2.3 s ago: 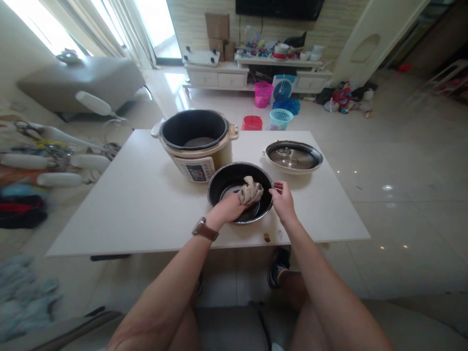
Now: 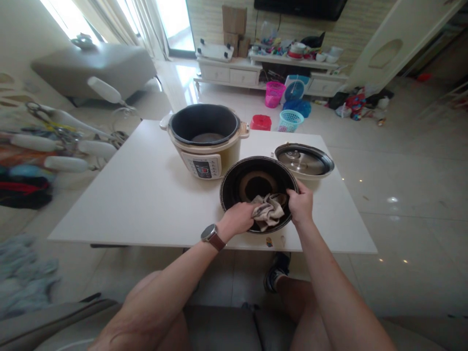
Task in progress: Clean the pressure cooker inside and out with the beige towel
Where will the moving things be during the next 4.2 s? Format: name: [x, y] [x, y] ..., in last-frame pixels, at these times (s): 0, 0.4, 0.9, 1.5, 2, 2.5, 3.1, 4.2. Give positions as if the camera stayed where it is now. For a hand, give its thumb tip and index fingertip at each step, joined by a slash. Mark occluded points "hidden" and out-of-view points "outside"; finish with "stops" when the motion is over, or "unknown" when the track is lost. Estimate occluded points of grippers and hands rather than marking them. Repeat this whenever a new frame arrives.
beige towel: [267, 211] [270, 207] [257, 189] [252, 194] [259, 197] [260, 203] [260, 203] [257, 201]
gold inner pot with black interior: [259, 193] [254, 191] [247, 188] [246, 189] [252, 191] stops
left hand: [250, 216]/[262, 210] [255, 221]/[271, 218] [243, 199]/[253, 186] [244, 212]/[259, 206] [249, 210]/[264, 199] [248, 214]/[263, 211] [251, 216]/[266, 214] [250, 212]/[258, 212]
right hand: [287, 189]/[284, 176] [282, 191]/[279, 182] [276, 192]/[274, 180] [276, 192]/[273, 180] [282, 193]/[275, 179] stops

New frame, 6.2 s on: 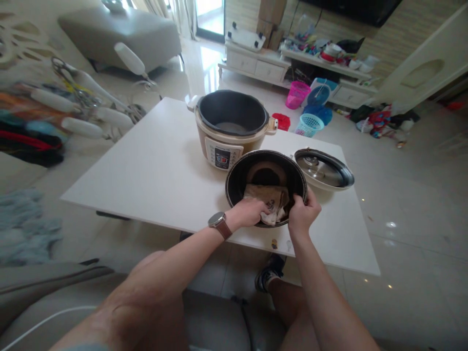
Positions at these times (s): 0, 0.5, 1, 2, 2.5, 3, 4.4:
beige towel: [268, 202] [269, 202] [271, 202] [273, 200] [279, 199] [266, 201] [266, 201]
left hand: [259, 216]/[273, 218] [258, 209]/[272, 209] unknown

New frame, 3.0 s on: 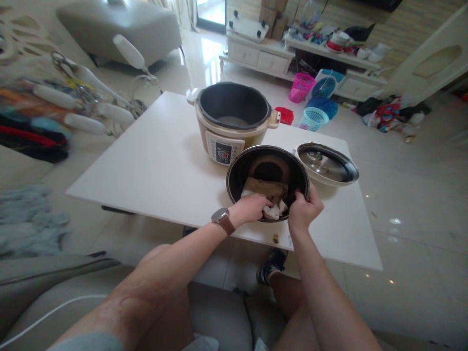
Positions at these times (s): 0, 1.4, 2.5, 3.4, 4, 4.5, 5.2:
beige towel: [268, 196] [267, 195] [270, 195] [273, 180] [277, 202] [272, 192] [275, 196]
left hand: [259, 209]/[273, 207] [261, 207]/[274, 208] [261, 206]/[279, 204] [270, 197]/[286, 187] [266, 207]/[284, 208] [254, 190]/[270, 186] [265, 207]/[284, 206]

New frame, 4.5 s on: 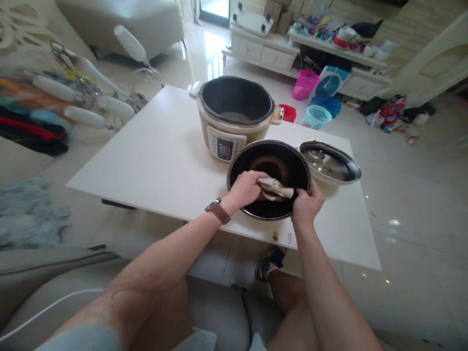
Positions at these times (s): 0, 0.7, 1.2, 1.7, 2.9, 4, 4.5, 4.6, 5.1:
beige towel: [273, 189] [275, 193] [273, 200] [275, 178] [288, 197] [286, 196] [286, 198] stops
gold inner pot with black interior: [268, 178] [269, 179] [279, 184] [274, 181] [274, 186] [275, 185] [274, 186] [274, 186] [268, 189]
left hand: [255, 187]/[272, 183] [266, 204]/[284, 204] [264, 209]/[277, 212] [269, 194]/[284, 183] [279, 210]/[297, 209] [272, 198]/[286, 198] [273, 201]/[288, 200] [273, 201]/[288, 200] [271, 202]/[284, 202]

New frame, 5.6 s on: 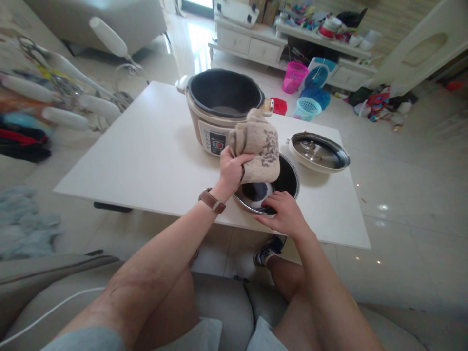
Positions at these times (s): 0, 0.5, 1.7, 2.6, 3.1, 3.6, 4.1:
beige towel: [256, 146] [196, 127] [283, 164] [263, 153] [260, 152] [246, 139] [236, 140]
gold inner pot with black interior: [271, 189] [266, 177] [278, 195] [277, 183] [268, 184] [262, 176] [262, 175]
left hand: [251, 152]/[249, 144] [208, 142]/[202, 135] [262, 188]/[295, 175] [258, 170]/[264, 156] [252, 172]/[260, 157] [244, 152]/[242, 146] [237, 147]/[234, 143]
right hand: [257, 213]/[264, 212] [291, 174]/[291, 186] [302, 171]/[301, 187] [304, 158]/[300, 177] [294, 159]/[289, 177] [295, 158]/[293, 179] [297, 159]/[296, 181]

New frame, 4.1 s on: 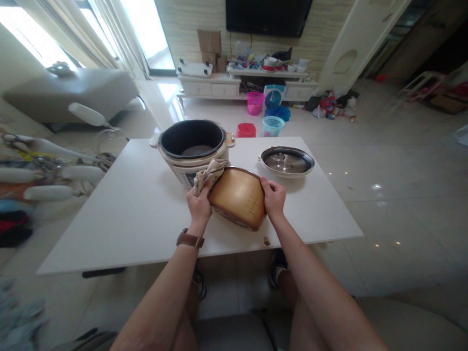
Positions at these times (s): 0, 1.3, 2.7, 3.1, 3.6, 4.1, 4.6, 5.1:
beige towel: [209, 175] [211, 177] [212, 171] [230, 179] [214, 180] [235, 182] [213, 181] [227, 179]
gold inner pot with black interior: [238, 198] [239, 197] [236, 197] [250, 203] [248, 201] [257, 200] [249, 197] [251, 197]
left hand: [210, 180]/[209, 177] [213, 182]/[211, 178] [208, 180]/[207, 176] [230, 193]/[229, 181] [218, 183]/[219, 181] [236, 198]/[236, 183] [216, 186]/[216, 182] [227, 191]/[226, 181]
right hand: [262, 177]/[269, 194] [263, 177]/[269, 194] [261, 179]/[269, 196] [267, 176]/[276, 192] [271, 178]/[280, 194] [275, 173]/[280, 189] [273, 176]/[280, 191] [270, 176]/[278, 191]

